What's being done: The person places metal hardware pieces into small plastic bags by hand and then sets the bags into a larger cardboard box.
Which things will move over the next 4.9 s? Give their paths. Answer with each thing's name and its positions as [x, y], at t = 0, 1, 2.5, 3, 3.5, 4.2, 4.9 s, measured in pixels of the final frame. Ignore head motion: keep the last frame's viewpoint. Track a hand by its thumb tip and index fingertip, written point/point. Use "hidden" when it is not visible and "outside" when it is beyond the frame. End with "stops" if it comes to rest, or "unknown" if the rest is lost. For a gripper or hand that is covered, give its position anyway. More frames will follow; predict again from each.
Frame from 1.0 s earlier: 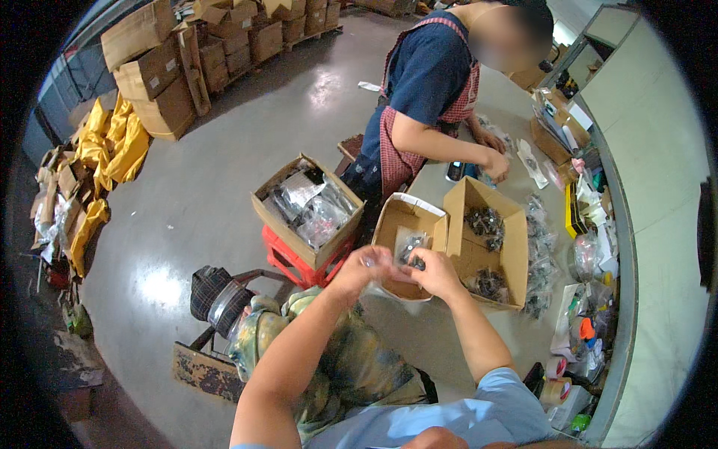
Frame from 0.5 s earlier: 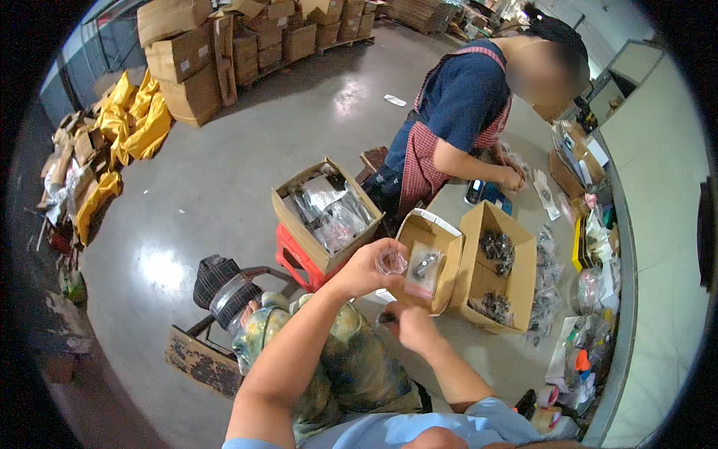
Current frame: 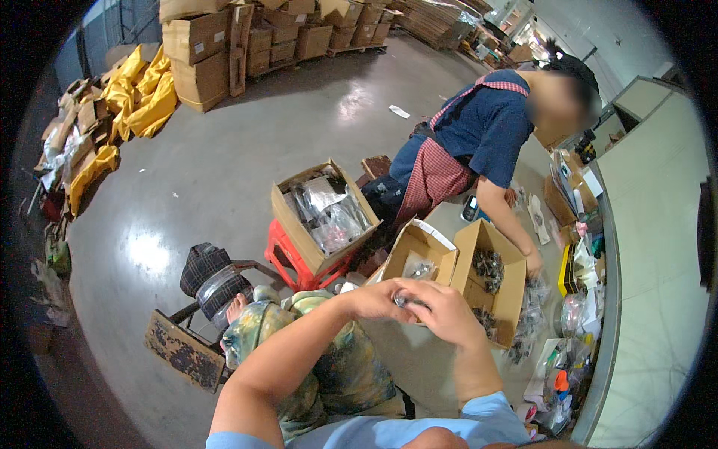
small clear zip bag: [406, 303] [409, 307] [466, 316] hidden hidden hidden hidden
dark metal hardware pieces: [403, 301] [406, 306] [462, 320] hidden hidden hidden hidden
left hand: [415, 324]/[427, 299] [421, 325]/[439, 286] [403, 286]/[403, 280] [400, 282]/[399, 270] [400, 282]/[398, 271] [396, 280]/[393, 268] [395, 278]/[392, 267]
right hand: [413, 304]/[405, 287] [419, 317]/[415, 303] [486, 315]/[487, 316] [409, 297]/[413, 296] [412, 287]/[419, 288] [405, 292]/[409, 288] [405, 293]/[411, 292]

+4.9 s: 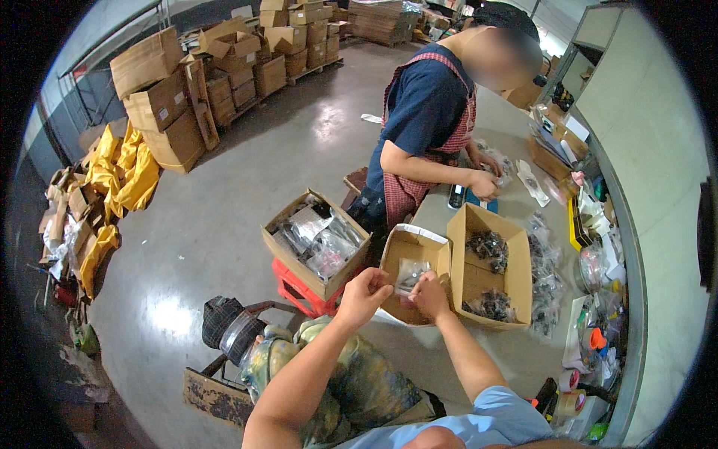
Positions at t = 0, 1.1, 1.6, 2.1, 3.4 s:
small clear zip bag: [406, 292] [405, 293] [411, 293] [401, 301] [391, 307]
left hand: [389, 287]/[384, 278] [397, 285]/[397, 286] [402, 293]/[399, 289] [402, 310]/[409, 280] [403, 319]/[399, 299]
right hand: [410, 297]/[416, 295] [411, 297]/[415, 279] [421, 287]/[423, 276] [395, 335]/[397, 318] [488, 281]/[493, 272]

